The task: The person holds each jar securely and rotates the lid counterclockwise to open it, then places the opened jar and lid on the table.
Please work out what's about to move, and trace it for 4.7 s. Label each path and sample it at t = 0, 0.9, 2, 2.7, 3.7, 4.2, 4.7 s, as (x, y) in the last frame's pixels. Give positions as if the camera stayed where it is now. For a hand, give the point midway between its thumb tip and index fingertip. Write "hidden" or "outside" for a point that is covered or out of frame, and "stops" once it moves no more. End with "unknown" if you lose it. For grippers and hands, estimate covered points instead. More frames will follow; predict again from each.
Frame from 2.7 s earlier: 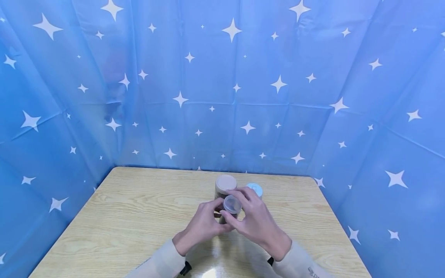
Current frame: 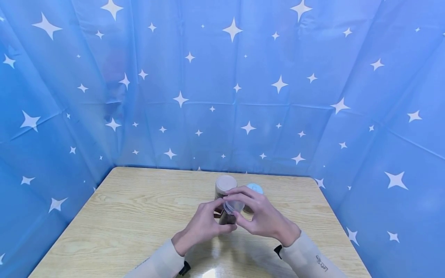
narrow clear jar with dark contents: (229, 215) (228, 212) (228, 213) (228, 213) (227, 211) (223, 208) (211, 198)
clear plastic lid: (235, 203) (250, 198) (276, 188) (281, 193) (282, 196) stops
left hand: (240, 216) (238, 218) (237, 218) (238, 219) (237, 216) (233, 214) (221, 203)
right hand: (236, 207) (249, 198) (276, 185) (284, 192) (285, 197) (283, 194) (281, 193)

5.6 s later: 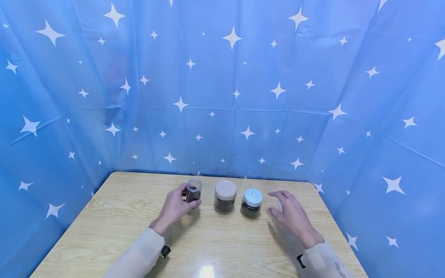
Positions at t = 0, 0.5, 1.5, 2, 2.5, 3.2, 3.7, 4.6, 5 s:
narrow clear jar with dark contents: (193, 192) (186, 191) (180, 191) stops
left hand: (202, 196) (194, 194) (186, 191) (186, 187) (194, 182) (217, 192) (222, 194) (227, 196) (228, 197)
right hand: (276, 202) (274, 205) (274, 207) (272, 205) (271, 205) (267, 205) (261, 205) (251, 203) (248, 201)

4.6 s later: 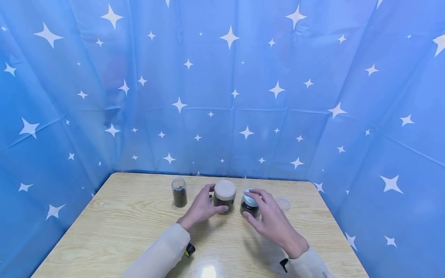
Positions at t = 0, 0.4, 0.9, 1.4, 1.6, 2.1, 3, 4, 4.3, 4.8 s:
beige screw lid: (225, 189) (225, 189) (224, 190) (225, 189) (225, 189) (224, 191) (224, 195) (225, 200) stops
left hand: (227, 196) (228, 197) (229, 199) (231, 197) (231, 198) (231, 199) (232, 203) (236, 207) (237, 207) (237, 210)
right hand: (250, 203) (246, 201) (241, 200) (238, 201) (237, 201) (234, 200) (227, 199) (221, 199) stops

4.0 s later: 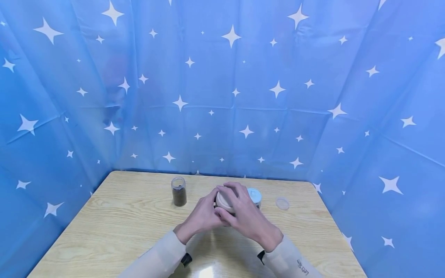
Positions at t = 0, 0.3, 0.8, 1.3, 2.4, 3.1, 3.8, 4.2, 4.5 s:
wide jar with dark contents: (222, 209) (222, 210) hidden hidden hidden hidden hidden hidden (224, 222)
beige screw lid: (226, 199) (226, 200) (225, 201) (225, 202) (228, 207) (226, 206) (226, 206) (227, 208) (230, 212)
left hand: (236, 206) (237, 207) (237, 209) (237, 211) (242, 220) (237, 215) (239, 215) (240, 218) (244, 221)
right hand: (222, 199) (221, 198) (220, 199) (219, 200) (222, 207) (222, 205) (222, 205) (222, 208) (225, 214)

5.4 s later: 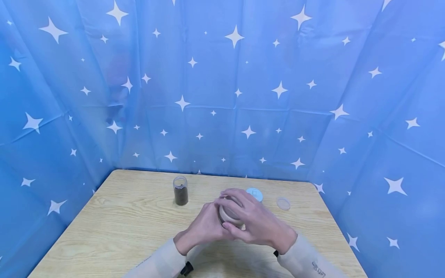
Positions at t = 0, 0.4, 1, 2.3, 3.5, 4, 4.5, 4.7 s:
right hand: (224, 213) (224, 205) (225, 206) (229, 212) (229, 205) (228, 205) stops

